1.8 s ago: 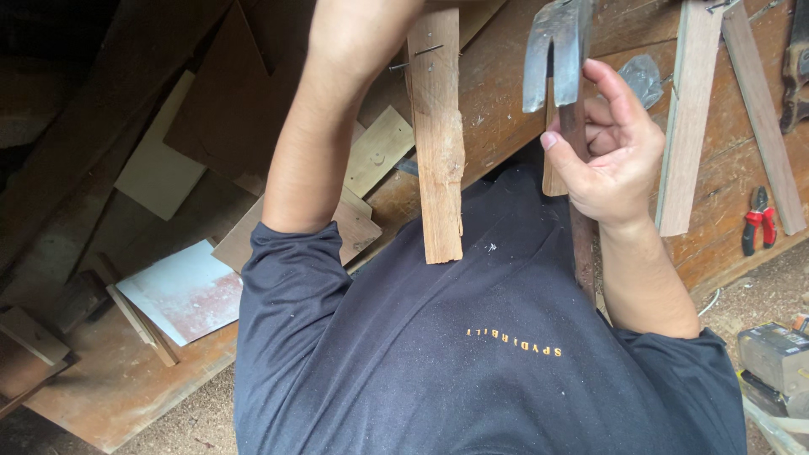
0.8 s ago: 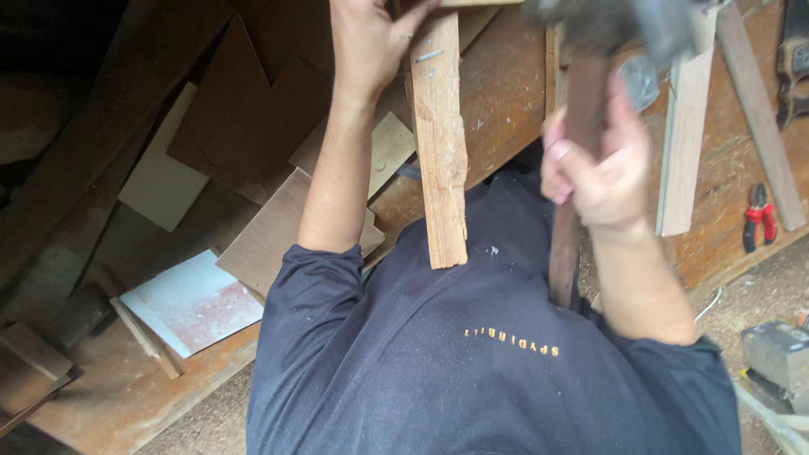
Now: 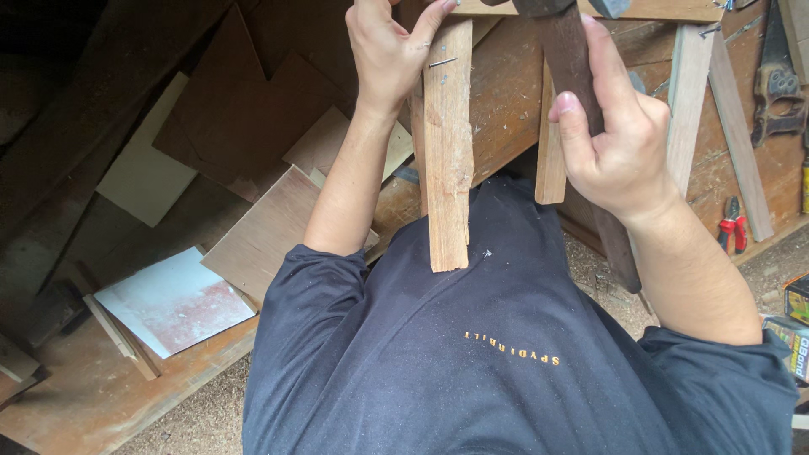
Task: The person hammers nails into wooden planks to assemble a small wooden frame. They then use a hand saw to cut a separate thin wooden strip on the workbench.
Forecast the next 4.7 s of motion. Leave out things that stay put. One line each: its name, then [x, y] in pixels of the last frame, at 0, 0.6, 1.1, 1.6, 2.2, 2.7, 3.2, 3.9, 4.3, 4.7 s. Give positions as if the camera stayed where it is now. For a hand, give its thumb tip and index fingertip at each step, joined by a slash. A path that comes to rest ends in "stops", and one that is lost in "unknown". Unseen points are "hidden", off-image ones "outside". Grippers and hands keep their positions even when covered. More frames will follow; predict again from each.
claw hammer with wooden handle: [578, 88] [563, 67] [559, 67] [543, 72] [556, 65] [607, 76] [536, 83] [622, 80] [647, 64] [556, 89]
wooden frame with legs and plywood top: [518, 51] [514, 50] [513, 52] [515, 50] [520, 45] [541, 47] [519, 53] [531, 50] [537, 57] [529, 67]
left hand: [447, 1]/outside [445, 6]/[419, 5] [440, 15]/[420, 8] [422, 11]/[407, 10] [422, 15]/[412, 5] [433, 31]/[424, 19] [423, 9]/[417, 11] [416, 10]/[415, 15] [422, 16]/[423, 17] [409, 32]/[413, 25]
right hand: [568, 93]/[596, 27] [555, 70]/outside [548, 76]/[570, 12] [538, 86]/[547, 12] [552, 71]/[577, 1] [597, 87]/[625, 21] [536, 102]/[552, 40] [602, 105]/[646, 19] [635, 99]/[688, 35] [561, 105]/[580, 46]

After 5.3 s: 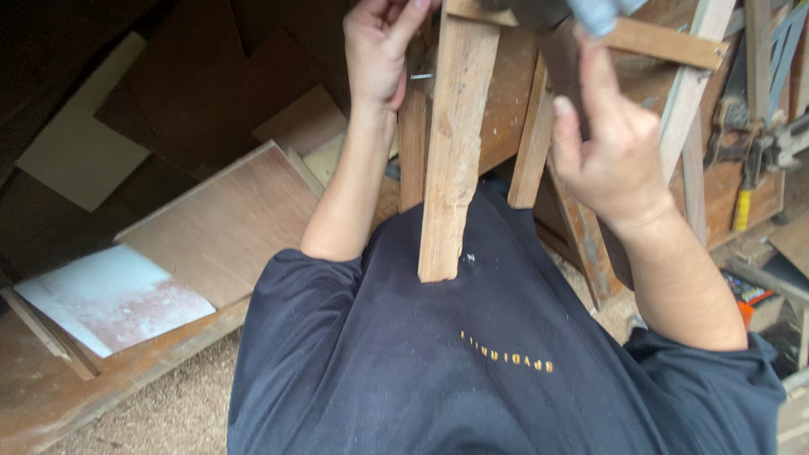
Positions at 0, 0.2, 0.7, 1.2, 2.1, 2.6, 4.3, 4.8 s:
claw hammer with wooden handle: [569, 82] [649, 83] [620, 77] [575, 83] [650, 116] outside [573, 193] [609, 192]
wooden frame with legs and plywood top: [537, 63] [549, 54] [546, 55] [531, 56] [553, 71] [561, 94] [458, 60] [492, 59]
left hand: [416, 2]/outside [413, 4]/outside [415, 3]/[413, 2] [410, 6]/outside [425, 33]/[424, 16] [608, 113]/[616, 111] [551, 143]/[557, 137] [591, 150]/[588, 136]
right hand: [561, 101]/[596, 42] [619, 100]/[702, 26] [597, 99]/[668, 19] [561, 108]/[614, 38] [529, 122]/[572, 63] [668, 188]/[727, 155] [524, 153]/[533, 149] unknown

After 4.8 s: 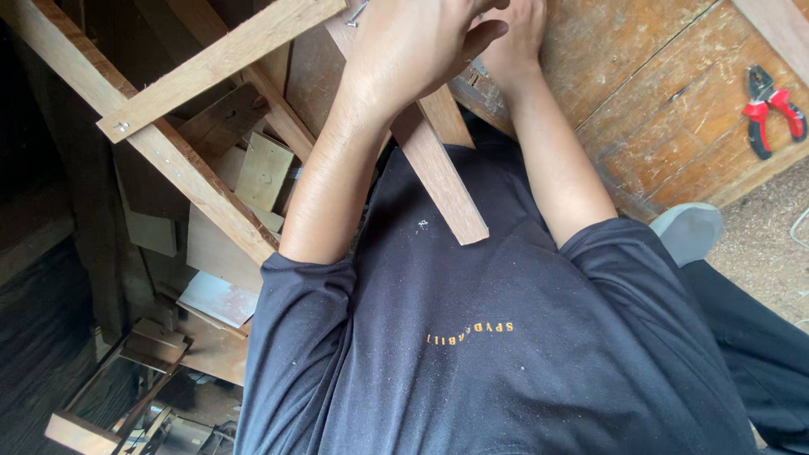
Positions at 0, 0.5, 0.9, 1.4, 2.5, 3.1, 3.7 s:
claw hammer with wooden handle: [514, 117] [455, 177] [455, 177] [518, 48] [383, 196] [259, 340] [258, 341]
wooden frame with legs and plywood top: [227, 63] [217, 96] [208, 122] [192, 141] [176, 158] stops

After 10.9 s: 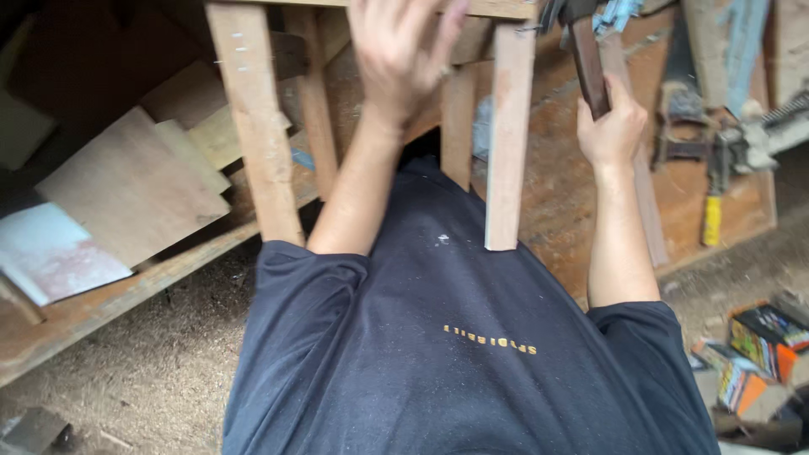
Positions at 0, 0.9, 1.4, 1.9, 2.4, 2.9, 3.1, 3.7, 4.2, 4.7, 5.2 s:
claw hammer with wooden handle: [588, 63] hidden hidden [563, 255] [563, 255] [563, 255] [563, 255] [563, 255] [563, 255] [563, 255] [558, 55]
wooden frame with legs and plywood top: [367, 38] [344, 69] [339, 84] [383, 76] [420, 59] [386, 34] [379, 33] [366, 23] [369, 25] [326, 20] outside
left hand: [457, 10]/[441, 1] [203, 122]/[199, 61] [254, 157]/[213, 73] [266, 112]/[186, 5] [312, 90]/[255, 34] [292, 41]/[228, 7] [303, 41]/[220, 2] [297, 44]/[222, 9] [377, 69]/[351, 14] [329, 21]/outside [357, 74]/[350, 62]
right hand: [585, 102]/[604, 73] [468, 74]/outside [467, 97]/[497, 30] [530, 64]/[582, 12] [517, 85]/[577, 70] [473, 49]/[516, 32] [463, 55]/[498, 39] [459, 63]/[487, 49] [473, 58]/[493, 45] [451, 81]/[479, 49] [529, 70]/[562, 42]

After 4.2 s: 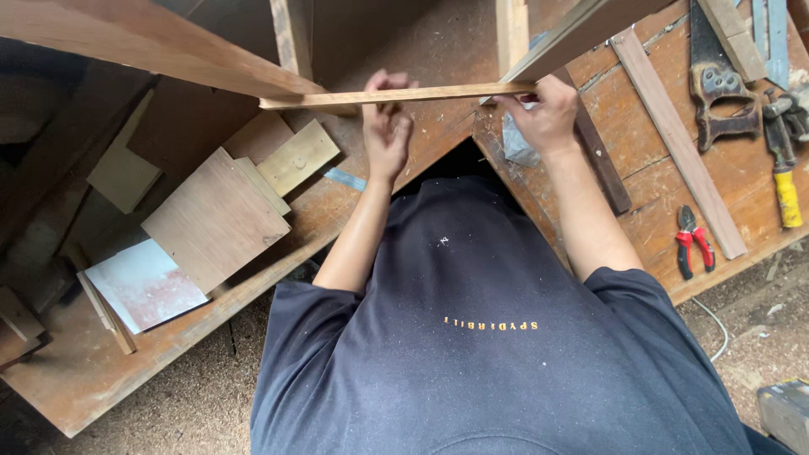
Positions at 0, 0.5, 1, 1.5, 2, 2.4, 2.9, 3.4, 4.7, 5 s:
claw hammer with wooden handle: [587, 130] [587, 130] [572, 70] [575, 106] [577, 101] [573, 106] [581, 114] [719, 14] [747, 25] [571, 16]
wooden frame with legs and plywood top: [398, 82] [367, 85] [381, 55] outside outside outside outside outside stops
left hand: [412, 116]/[389, 82] [371, 87]/[370, 66] [393, 118]/[387, 111] [465, 106]/[450, 81] [378, 99]/[356, 77] [447, 158]/[404, 95] [387, 138]/[363, 123] [207, 316]/[183, 239] [402, 316]/[402, 301] [495, 116]/[493, 99]
right hand: [493, 94]/[508, 80] [479, 117]/[498, 87] [560, 100]/[586, 70] [565, 121]/[587, 100] [565, 132]/[587, 116] [561, 134]/[583, 117] [572, 138]/[588, 123] [681, 60]/[704, 49] [692, 64]/[681, 21] [571, 49]/[576, 24]

